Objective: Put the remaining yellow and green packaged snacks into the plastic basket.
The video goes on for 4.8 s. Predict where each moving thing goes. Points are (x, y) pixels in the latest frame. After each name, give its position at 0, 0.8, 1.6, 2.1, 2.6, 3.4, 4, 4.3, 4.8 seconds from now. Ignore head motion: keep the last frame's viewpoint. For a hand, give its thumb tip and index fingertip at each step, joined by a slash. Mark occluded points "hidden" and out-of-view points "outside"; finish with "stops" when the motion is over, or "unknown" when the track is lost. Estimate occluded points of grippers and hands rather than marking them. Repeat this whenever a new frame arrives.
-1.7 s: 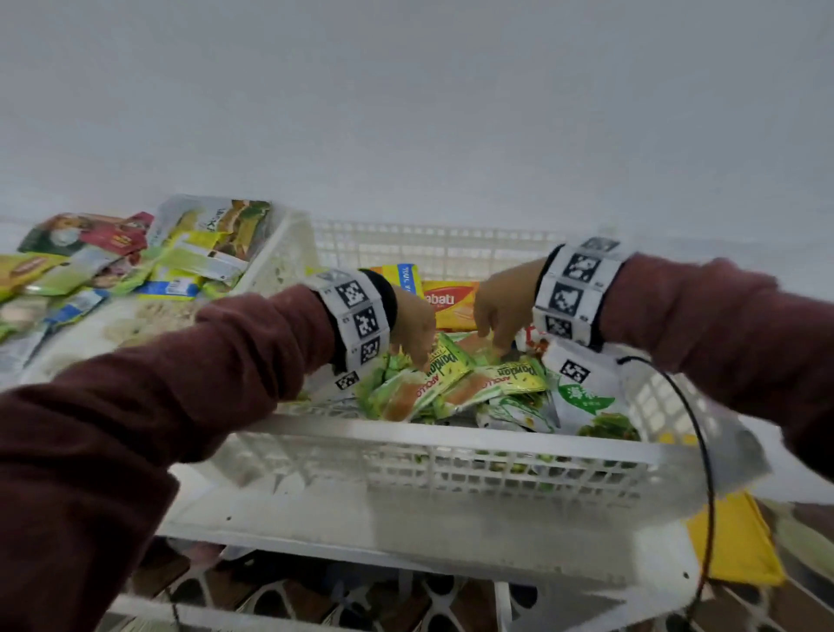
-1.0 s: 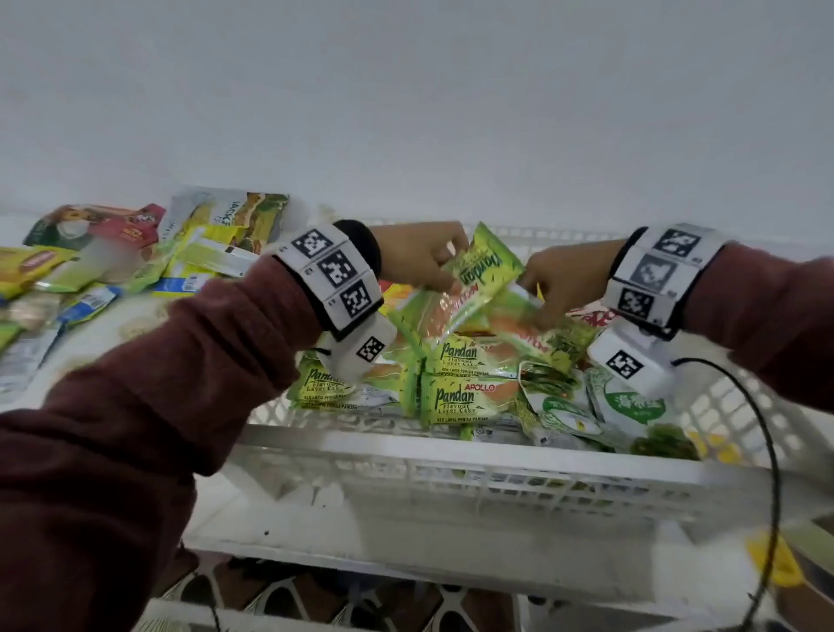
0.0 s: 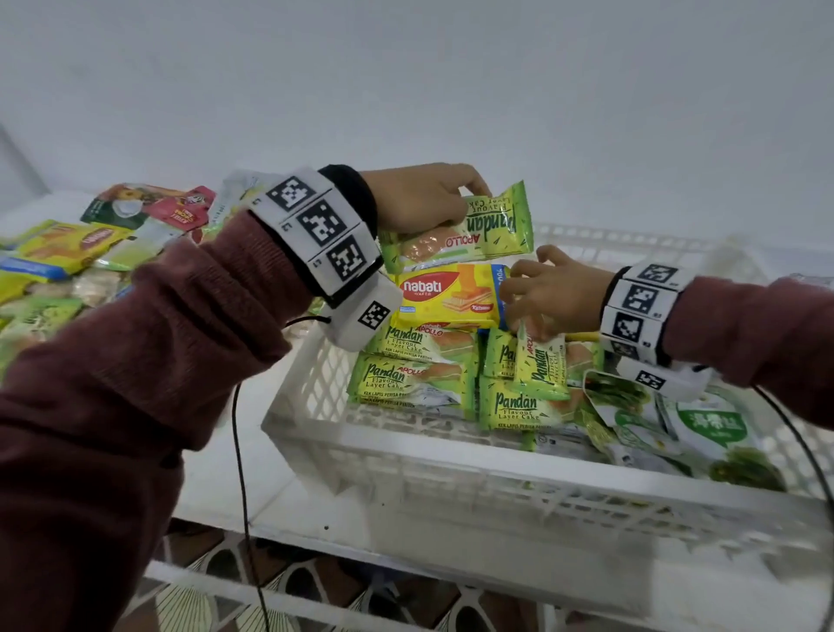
green Pandan cake packet: (461, 233) (461, 238) (519, 323) (544, 431) (559, 447) (542, 450) stops
green Pandan cake packet: (541, 358) (404, 426) (412, 427) stops
green Pandan cake packet: hidden hidden hidden hidden (674, 421) (729, 304) (693, 277) (583, 281) (425, 345)
green Pandan cake packet: hidden hidden hidden (699, 460) (699, 460) (685, 437) (651, 351) (517, 246) (413, 223)
left hand: (461, 205)/(487, 198) (453, 208)/(484, 203) (509, 298)/(539, 282) (541, 416)/(553, 402) (561, 435)/(570, 428) (682, 387)/(634, 379) (604, 310)/(622, 290) (484, 235)/(507, 201) (422, 190)/(397, 187)
right hand: (533, 334)/(498, 323) (450, 425)/(430, 418) (586, 434)/(572, 434) unknown

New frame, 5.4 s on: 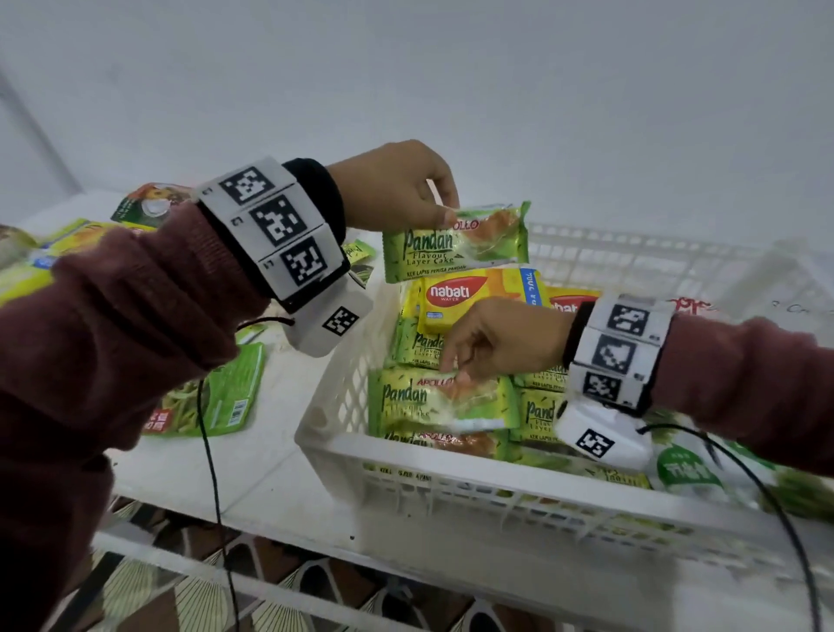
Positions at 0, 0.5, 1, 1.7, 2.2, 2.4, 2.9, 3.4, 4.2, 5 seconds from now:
green Pandan cake packet: (456, 241) (515, 305) (600, 386) (588, 407) (588, 407) hidden hidden hidden hidden hidden
white and green seaweed packet: (684, 469) (684, 469) (684, 469) (722, 426) (741, 453) (748, 464) (756, 466) (731, 465) (719, 455) (693, 445)
red and white Popo packet: (686, 313) (686, 313) (686, 313) (686, 313) (686, 313) (686, 313) (686, 313) (686, 313) (686, 313) (750, 333)
left hand: (455, 212)/(449, 210) (513, 271)/(521, 268) (577, 349)/(587, 349) (663, 332)/(628, 322) (699, 270)/(739, 292) (722, 407)/(733, 379) (698, 455)/(736, 427) (741, 431)/(736, 448) (724, 466)/(748, 451) (765, 356)/(758, 306)
right hand: (455, 379)/(437, 371) (611, 337)/(576, 335) (693, 351)/(659, 337) (715, 371)/(720, 354) outside outside (824, 349)/outside (823, 341)/outside (832, 346)/outside outside

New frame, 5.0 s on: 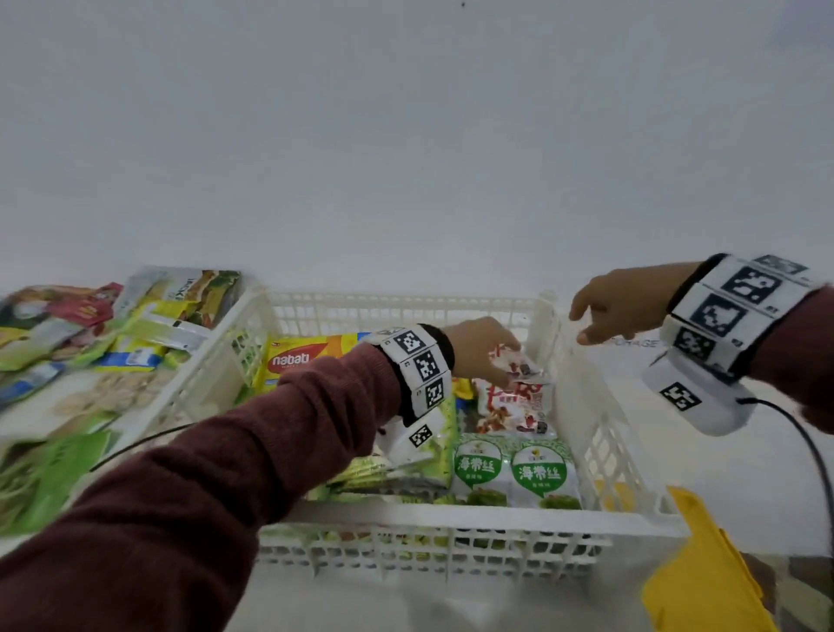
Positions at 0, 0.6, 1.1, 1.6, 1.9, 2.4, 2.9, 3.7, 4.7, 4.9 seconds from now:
green vegetable snack pouch: (46, 480) (46, 480) (46, 480) (48, 483) (41, 477) (44, 472) (48, 383) (130, 373) (164, 360) (156, 354)
yellow Nabati wafer packet: (146, 336) (146, 336) (146, 336) (146, 336) (146, 336) (146, 336) (146, 336) (146, 336) (162, 328) (152, 325)
bunch of green snack packets: hidden hidden (170, 347) (170, 347) (174, 342) (158, 341) (135, 337) (154, 334) (150, 302) (135, 280)
left hand: (515, 382)/(518, 343) (206, 304)/(213, 280) outside/(12, 373) (34, 480)/(82, 417) (29, 466)/(80, 417) (24, 465)/(87, 414) (36, 375)/(54, 369) (134, 346)/(117, 335) (161, 338)/(158, 323) (151, 325)/(141, 311)
right hand: (564, 338)/(566, 314) (246, 332)/(238, 285) (25, 367)/(53, 305) (167, 388)/(199, 360) (190, 382)/(211, 356) (188, 384)/(202, 360) (194, 318)/(197, 319) (175, 369)/(202, 321) (202, 306)/(210, 289) (192, 286)/(202, 266)

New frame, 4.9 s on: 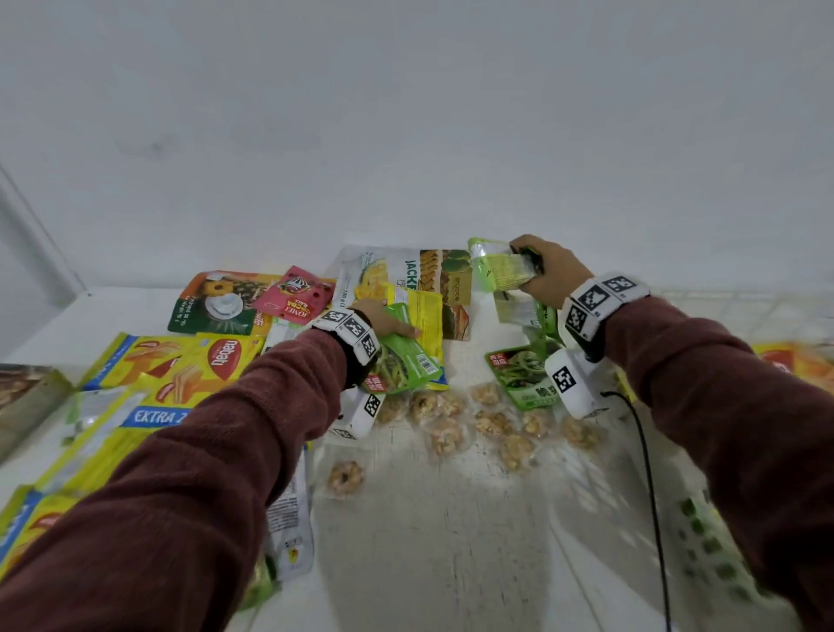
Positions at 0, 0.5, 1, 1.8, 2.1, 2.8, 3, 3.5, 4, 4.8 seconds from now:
green vegetable snack pouch: (404, 358) (405, 261) (766, 301) outside (821, 501) (789, 497) (789, 497) (789, 497) (791, 510) (774, 478)
yellow Nabati wafer packet: (420, 326) (436, 203) (833, 226) outside outside outside outside outside outside (804, 369)
bunch of green snack packets: (511, 280) (597, 234) outside outside outside outside stops
left hand: (419, 326)/(372, 306) (440, 216)/(419, 215) (832, 241)/(790, 238) outside outside (698, 343)/(629, 306) (665, 338)/(627, 294) (678, 325)/(636, 278) outside/(799, 436) (810, 435)/(770, 385)
right hand: (506, 279)/(505, 253) (595, 197)/(585, 162) outside outside outside outside/(826, 405) outside/(826, 398) outside outside outside/(764, 339)

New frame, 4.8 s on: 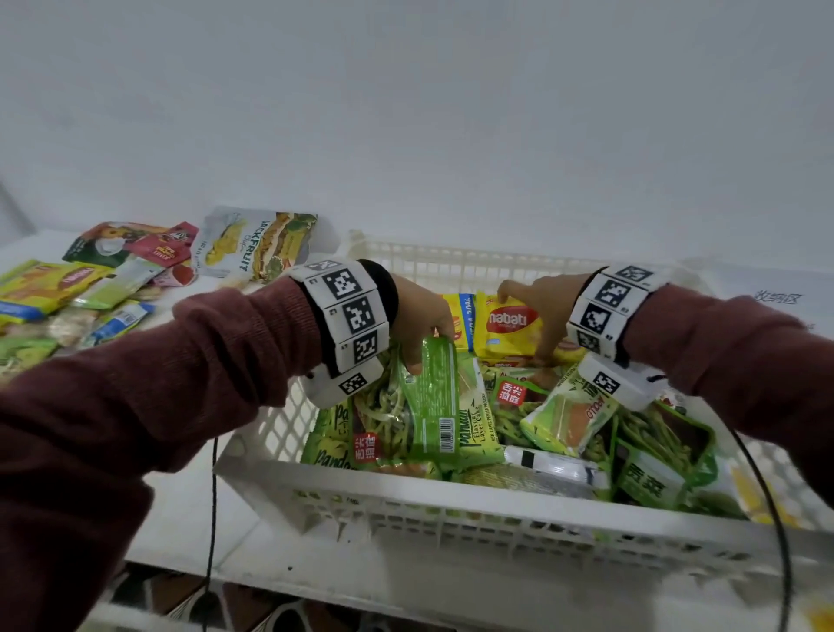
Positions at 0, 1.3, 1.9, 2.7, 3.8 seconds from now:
green vegetable snack pouch: (410, 407) hidden hidden (587, 417) (673, 457)
yellow Nabati wafer packet: (519, 328) (542, 319) stops
green vegetable snack pouch: (658, 456) (658, 456) (694, 468) hidden hidden
left hand: (428, 367)/(452, 333) (721, 400)/(736, 385) (662, 491)/(684, 420) (612, 387)/(612, 385) (668, 453)/(659, 390)
right hand: (537, 365)/(502, 301) (746, 348)/(752, 293) (716, 348)/(719, 304) (712, 352)/(714, 302) (727, 341)/(720, 298)

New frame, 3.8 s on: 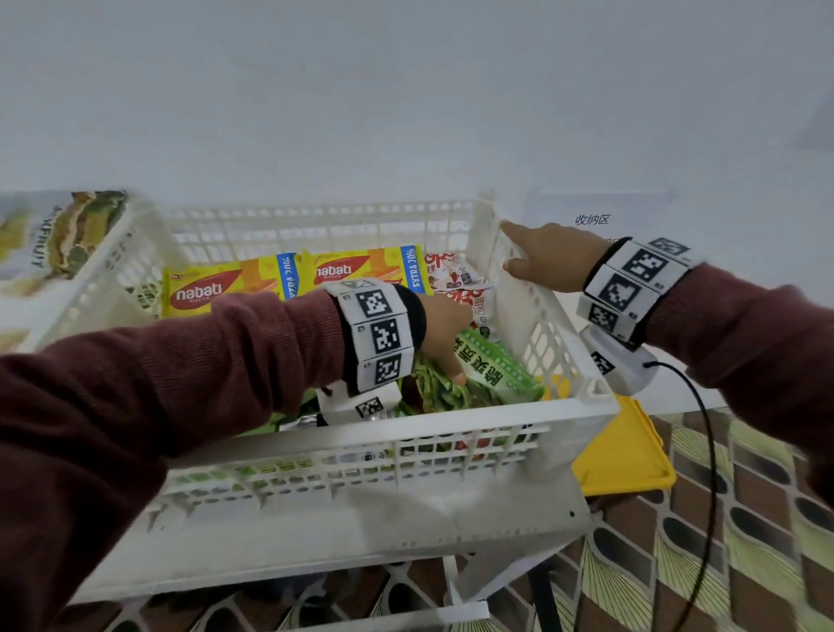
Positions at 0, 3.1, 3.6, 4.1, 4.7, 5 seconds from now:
green vegetable snack pouch: hidden (377, 265) (380, 269) (381, 263) (475, 373) (462, 368)
left hand: (466, 369)/(467, 315) (332, 229)/(365, 202) (333, 232)/(366, 205) (332, 236)/(357, 205) (448, 353)/(464, 332) (466, 332)/(496, 332)

